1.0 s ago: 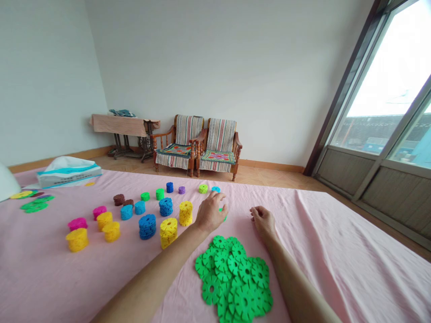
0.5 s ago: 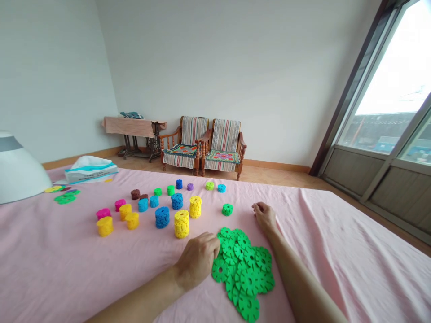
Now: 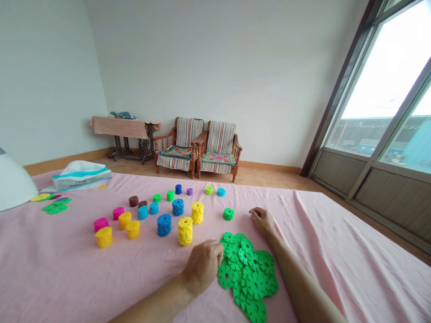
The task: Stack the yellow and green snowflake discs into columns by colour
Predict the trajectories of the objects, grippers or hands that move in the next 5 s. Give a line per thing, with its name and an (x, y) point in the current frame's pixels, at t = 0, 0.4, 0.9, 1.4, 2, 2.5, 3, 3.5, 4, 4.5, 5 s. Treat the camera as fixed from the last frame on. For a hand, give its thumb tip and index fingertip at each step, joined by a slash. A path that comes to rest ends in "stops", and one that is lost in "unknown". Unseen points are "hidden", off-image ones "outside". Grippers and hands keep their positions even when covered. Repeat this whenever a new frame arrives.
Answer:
pile of green snowflake discs: (247, 273) (247, 273) (247, 273) (247, 273) (247, 273) (247, 273) (238, 259) (240, 262) (235, 261) stops
green snowflake disc: hidden hidden hidden hidden hidden (245, 237) (257, 234) (257, 235) (256, 234) (250, 221) (228, 208)
left hand: (214, 258)/(217, 267) (211, 258)/(215, 266) (209, 258)/(214, 264) (208, 257)/(214, 263) (209, 256)/(216, 262) (220, 255)/(229, 260) (273, 297)/(278, 281) (233, 264)/(240, 252) (219, 260)/(227, 257) (217, 259)/(223, 260) (215, 256)/(220, 262)
right hand: (253, 212)/(249, 214) (246, 218)/(238, 219) (240, 218)/(231, 217) (240, 219)/(231, 217) (251, 240)/(241, 232) (249, 241)/(246, 237) (261, 239)/(252, 230) (262, 241)/(250, 234) (262, 244)/(247, 232) (248, 228)/(247, 220) (227, 214)/(228, 206)

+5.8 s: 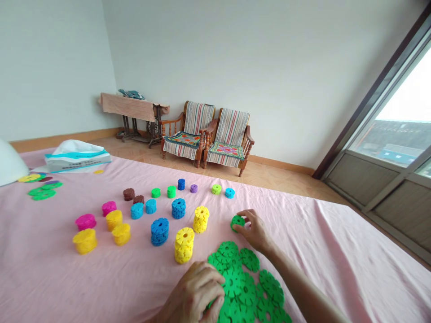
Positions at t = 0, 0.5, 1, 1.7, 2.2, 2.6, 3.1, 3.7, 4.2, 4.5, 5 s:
green snowflake disc: (249, 258) (249, 258) (250, 260) (241, 219) (238, 219) (239, 220) (239, 220) hidden hidden hidden hidden
green snowflake disc: hidden hidden hidden (249, 262) (249, 262) (249, 262) (250, 263) (241, 217) stops
right hand: (235, 225)/(236, 216) (259, 277)/(247, 251) (255, 277)/(246, 256) (242, 225)/(243, 216) (237, 226)/(239, 217) (258, 264)/(248, 248) (256, 274)/(244, 259) (242, 221)/(242, 215) (239, 223)/(240, 217) (259, 256)/(251, 243) (264, 275)/(254, 263)

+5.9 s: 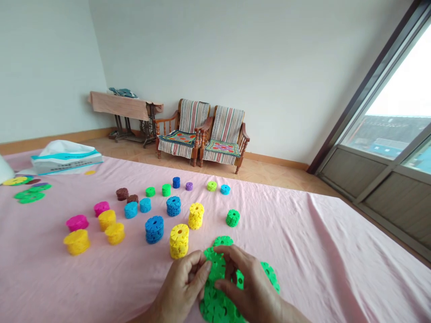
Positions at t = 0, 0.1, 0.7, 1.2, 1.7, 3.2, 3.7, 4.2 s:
green snowflake disc: (213, 256) (213, 255) (235, 211) (233, 213) (234, 213) hidden hidden hidden
green snowflake disc: hidden hidden (223, 244) (223, 244) (223, 244) (236, 211) (234, 213) (233, 213)
left hand: (215, 262)/(207, 279) (215, 264)/(208, 279) (209, 255)/(208, 271) (210, 257)/(209, 272) (212, 258)/(209, 273) (207, 254)/(206, 269) (208, 255)/(206, 271) (209, 257)/(203, 273)
right hand: (221, 287)/(213, 256) (218, 292)/(211, 260) (233, 216)/(237, 210) (235, 217)/(238, 209) (226, 255)/(213, 241) (234, 213)/(238, 208) (233, 216)/(236, 211) (223, 254)/(211, 241)

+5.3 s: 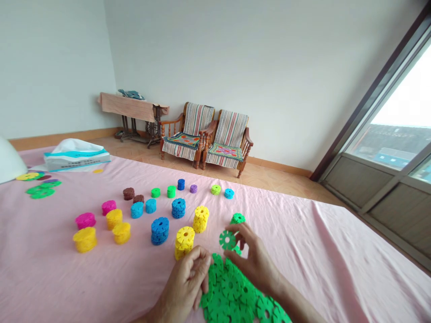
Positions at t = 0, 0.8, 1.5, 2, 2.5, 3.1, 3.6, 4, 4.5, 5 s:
pile of green snowflake discs: (236, 293) (236, 293) (236, 293) (236, 293) (236, 293) (236, 293) (236, 293) (236, 293) (244, 298) (252, 322)
green snowflake disc: (228, 240) (239, 217) stops
green snowflake disc: hidden (234, 251) (234, 251) (234, 251) (234, 251) (234, 251) (234, 251) (234, 251) (234, 251) (233, 265)
left hand: (213, 256)/(210, 269) (213, 258)/(210, 272) (215, 264)/(213, 281) (216, 268)/(212, 284) (215, 269)/(213, 283) (219, 277)/(223, 281) (217, 279)/(220, 285) (216, 278)/(220, 287) (228, 299)/(232, 260) outside/(248, 290)
right hand: (230, 250)/(227, 231) (237, 221)/(239, 214) (242, 230)/(246, 213) (234, 226)/(238, 206) (237, 224)/(241, 206) (246, 238)/(244, 231) (232, 220)/(239, 206) (235, 219)/(240, 207) (251, 265)/(231, 250) (253, 287)/(238, 267)

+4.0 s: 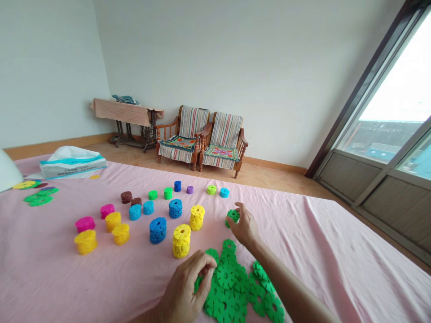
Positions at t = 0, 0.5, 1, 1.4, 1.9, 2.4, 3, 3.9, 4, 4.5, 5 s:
pile of green snowflake discs: (235, 284) (238, 287) (244, 306) (228, 307) stops
green snowflake disc: (229, 246) (229, 246) (228, 257) (234, 250) (214, 240) (214, 240) (214, 240) hidden hidden hidden hidden
green snowflake disc: hidden hidden (231, 263) (231, 263) (231, 263) (233, 262) (212, 261) (217, 238) (217, 238) (218, 238) hidden
green snowflake disc: hidden hidden hidden hidden hidden hidden hidden hidden hidden (222, 283) (220, 244)
left hand: (211, 269)/(215, 277) (223, 287)/(226, 252) outside/(240, 278) (227, 302)/(235, 284) (214, 281)/(218, 286) (213, 277)/(217, 281) (211, 257)/(203, 274) (212, 256)/(205, 272) (211, 257)/(205, 272) (210, 252)/(207, 262) (207, 251)/(204, 259)
right hand: (229, 216)/(235, 204) (244, 257)/(225, 244) (246, 276)/(232, 259) (240, 249)/(238, 249) (229, 236)/(227, 235) (238, 271)/(234, 259) (218, 277)/(211, 253) (218, 247)/(220, 235) (219, 247)/(221, 232) (222, 316)/(206, 293) (221, 257)/(220, 243)

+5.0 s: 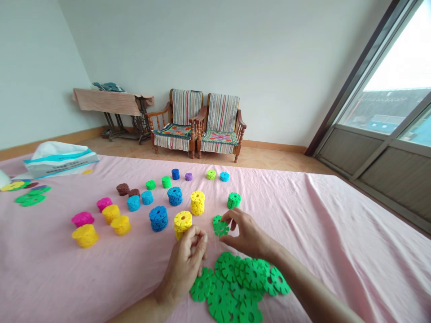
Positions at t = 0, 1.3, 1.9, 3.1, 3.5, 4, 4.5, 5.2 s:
green snowflake disc: hidden (233, 267) (220, 221) (219, 221) (219, 221) hidden hidden hidden
green snowflake disc: hidden hidden (226, 263) (226, 264) (225, 261) (218, 218) stops
left hand: (208, 235)/(207, 242) (212, 244)/(209, 255) stops
right hand: (223, 239)/(221, 226) (236, 287)/(227, 259) (222, 229)/(222, 218) (233, 285)/(223, 263) (231, 277)/(219, 254) (219, 225)/(216, 213) (220, 228)/(217, 211) (266, 269)/(247, 250)

